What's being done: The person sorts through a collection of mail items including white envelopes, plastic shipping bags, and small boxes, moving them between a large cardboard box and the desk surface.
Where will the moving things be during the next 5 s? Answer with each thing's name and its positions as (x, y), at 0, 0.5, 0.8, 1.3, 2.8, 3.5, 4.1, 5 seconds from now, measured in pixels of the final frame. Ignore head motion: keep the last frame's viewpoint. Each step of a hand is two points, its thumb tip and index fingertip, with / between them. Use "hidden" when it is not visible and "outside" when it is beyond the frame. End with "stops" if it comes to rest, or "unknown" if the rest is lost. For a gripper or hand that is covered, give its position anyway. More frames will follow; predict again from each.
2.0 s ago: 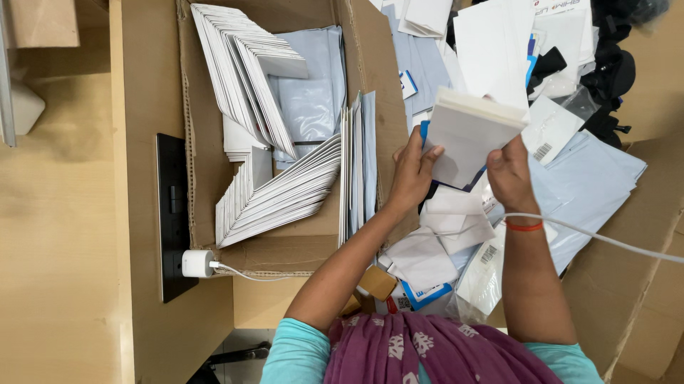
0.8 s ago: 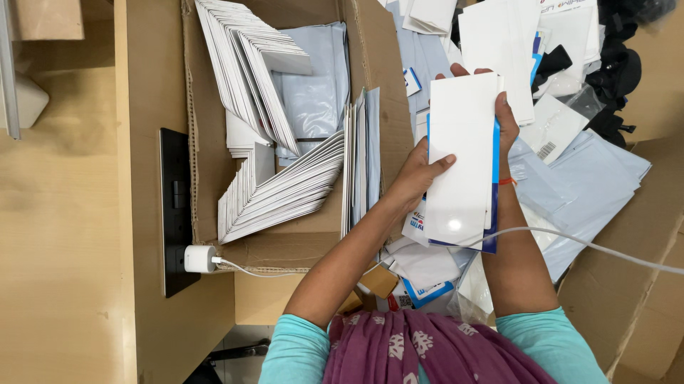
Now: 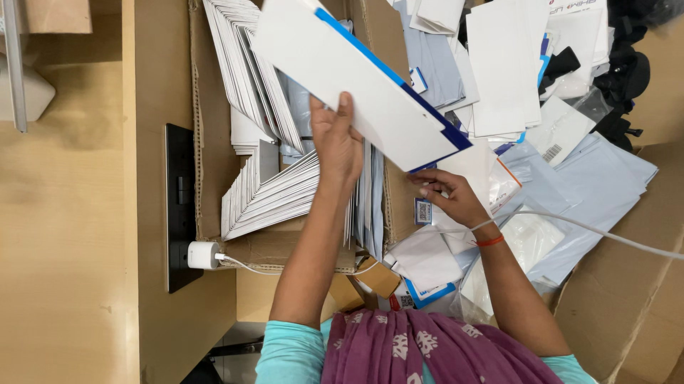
stack of long white and blue cards: (358, 85) (321, 139) (345, 158) (364, 167) (363, 173) (365, 172) (353, 179) (353, 179)
left hand: (347, 96)/(332, 74) (312, 150)/(294, 125) (341, 168)/(327, 149) (358, 183)/(346, 157) (368, 170)/(356, 128) (359, 157)/(351, 115) (361, 181)/(334, 144) (411, 233)/(415, 222)
right hand: (422, 193)/(414, 176) (380, 183)/(381, 148) (355, 196)/(356, 143) (369, 193)/(357, 152) (372, 185)/(363, 142) (385, 165)/(389, 132) (435, 149)/(450, 137) (449, 231)/(427, 205)

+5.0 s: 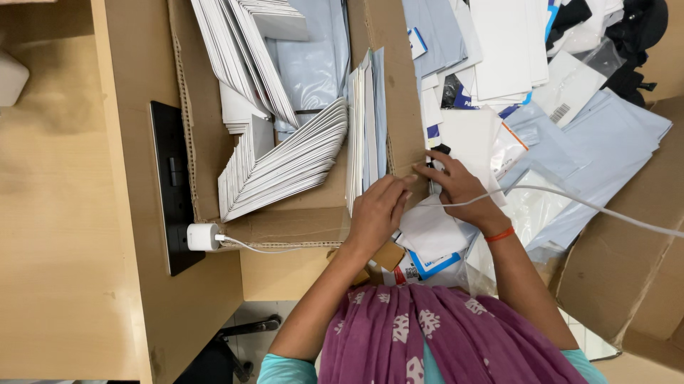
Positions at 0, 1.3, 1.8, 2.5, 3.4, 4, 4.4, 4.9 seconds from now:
small brown cardboard box: (360, 276) (360, 276) (360, 276) (360, 276) (328, 282) (303, 305) (272, 229) (278, 213)
small brown cardboard box: (389, 255) hidden hidden (359, 258) (360, 265) (435, 241) (312, 207) (310, 213)
green and black card: hidden (435, 268) (382, 268) (376, 255) (410, 222) stops
white Paytm UPI card: hidden (417, 257) (365, 268) (365, 261) (415, 253) stops
left hand: (408, 192)/(412, 179) (424, 272)/(419, 257) (366, 280)/(364, 270) (352, 279)/(352, 273) (343, 290)/(326, 253) (292, 316)/(292, 281) (262, 215)/(254, 211) (261, 211)/(266, 204)
right hand: (448, 192)/(424, 165) (439, 262)/(429, 251) (409, 262)/(390, 256) (372, 284)/(366, 243) (368, 278)/(362, 236) (459, 247)/(426, 212) (321, 200)/(308, 179) (303, 209)/(294, 193)

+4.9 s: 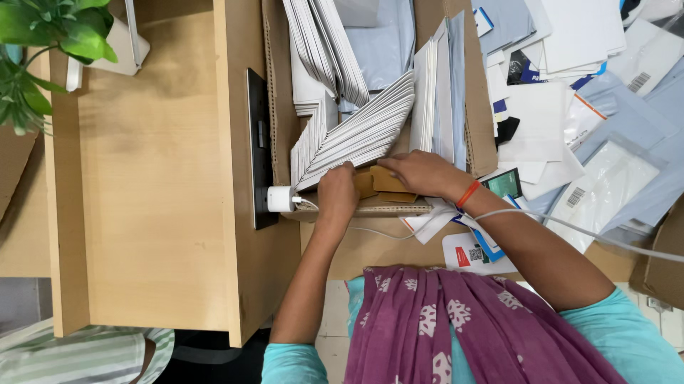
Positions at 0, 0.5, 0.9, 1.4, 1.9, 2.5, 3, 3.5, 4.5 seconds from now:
small brown cardboard box: (363, 183) (367, 185) (367, 188) (379, 187) (396, 193) stops
small brown cardboard box: (393, 183) (394, 179) (390, 189) (394, 187) (434, 190) stops
green and black card: (502, 186) (502, 186) (502, 186) (502, 186) (502, 186) (498, 200) stops
bunch of blue, white and orange payment cards: (491, 245) (491, 245) (491, 245) (491, 245) (491, 245) (491, 245) (491, 245) (491, 245) (511, 255)
white folded QR code stand: (476, 255) (476, 255) (476, 255) (476, 255) (476, 255) (476, 255) (507, 266) (547, 257) (614, 103)
left hand: (347, 181)/(352, 174) (354, 186)/(351, 183) (371, 191)/(371, 178) (368, 179)/(371, 171) (489, 245)/(495, 237) (498, 236)/(481, 220) (493, 229)/(481, 217) (487, 224)/(483, 210) (490, 231)/(487, 215)
right hand: (392, 177)/(380, 162) (392, 191)/(406, 173) (390, 208)/(388, 175) (402, 192)/(387, 166) (537, 203)/(546, 186) (512, 233)/(531, 194) (534, 258)/(559, 226) (591, 242)/(581, 204) outside

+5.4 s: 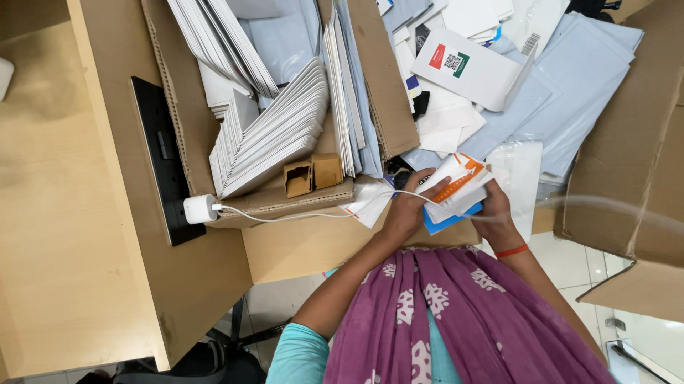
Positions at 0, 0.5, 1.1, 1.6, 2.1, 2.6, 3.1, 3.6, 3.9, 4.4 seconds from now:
bunch of blue, white and orange payment cards: (454, 192) (469, 191) (450, 197) (438, 236) (302, 179) (335, 97) (341, 112) (327, 129) stops
left hand: (424, 205)/(447, 182) (444, 227)/(460, 190) (432, 204)/(430, 189) (422, 244)/(426, 226) (289, 191)/(275, 170) (332, 129)/(324, 102) (350, 146)/(331, 102) (400, 229)/(401, 203) (380, 202)/(380, 181) (391, 222)/(383, 190)
right hand: (485, 169)/(462, 165) (475, 183)/(469, 175) (454, 204)/(458, 179) (458, 236)/(444, 203) (419, 209)/(445, 192) (413, 203)/(447, 193) (419, 196)/(449, 176) (431, 183)/(439, 173) (431, 201)/(427, 198) (425, 194)/(429, 194)

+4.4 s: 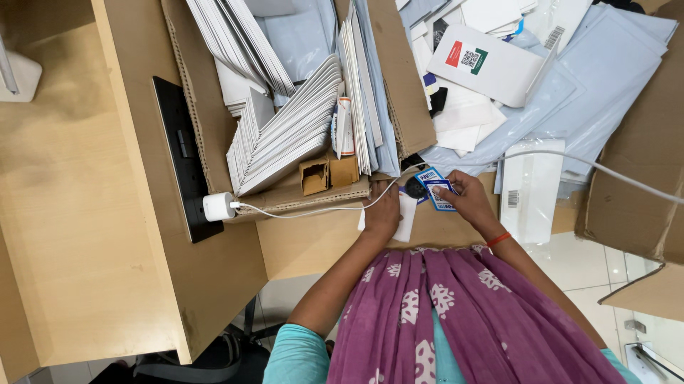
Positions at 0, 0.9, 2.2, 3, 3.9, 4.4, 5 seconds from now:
small bunch of blue Paytm QR stickers: (438, 190) (425, 199) (398, 202) hidden hidden hidden hidden
pale blue plastic shipping bag: (502, 128) (502, 128) (502, 128) (502, 128) (499, 104) (508, 117) (504, 123)
left hand: (400, 217)/(393, 185) (407, 215)/(392, 184) (397, 206)/(392, 197) (292, 160)/(299, 149) (414, 213)/(411, 184) (410, 175)/(396, 183) (398, 207)/(386, 178)
right hand: (435, 190)/(440, 189) (427, 205)/(434, 203) (402, 208)/(405, 189) (452, 190)/(454, 179) (460, 148)/(459, 133) (434, 166)/(441, 146) (426, 197)/(431, 177)

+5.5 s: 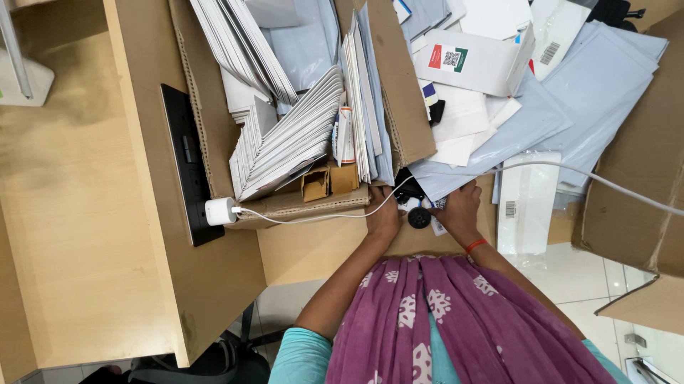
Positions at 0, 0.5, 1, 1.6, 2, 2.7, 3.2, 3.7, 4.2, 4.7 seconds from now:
barcode label sheet with blue QR sticker: (438, 219) (436, 214) (433, 209) (463, 218) (480, 180) (430, 143) (379, 83) outside (277, 19) (277, 19)
green card paired with white UPI card: hidden hidden (407, 205) (400, 213) (397, 224) (401, 148) (366, 95) (269, 6) (301, 34) (301, 34)
left hand: (405, 213)/(386, 186) (399, 212)/(387, 186) (404, 217)/(376, 181) (401, 226)/(385, 194) (396, 229)/(396, 204) (396, 155)/(391, 145) (362, 103)/(360, 88) (266, 14)/outside (284, 53)/(280, 37) (248, 172)/(237, 162)
right hand: (430, 211)/(446, 179) (430, 202)/(445, 188) (423, 214)/(447, 187) (459, 220)/(458, 202) (486, 176)/(483, 166) (430, 151)/(429, 138) (408, 91)/(399, 91) (343, 69)/(337, 32) (402, 63)/(402, 51) (406, 70)/(414, 63)

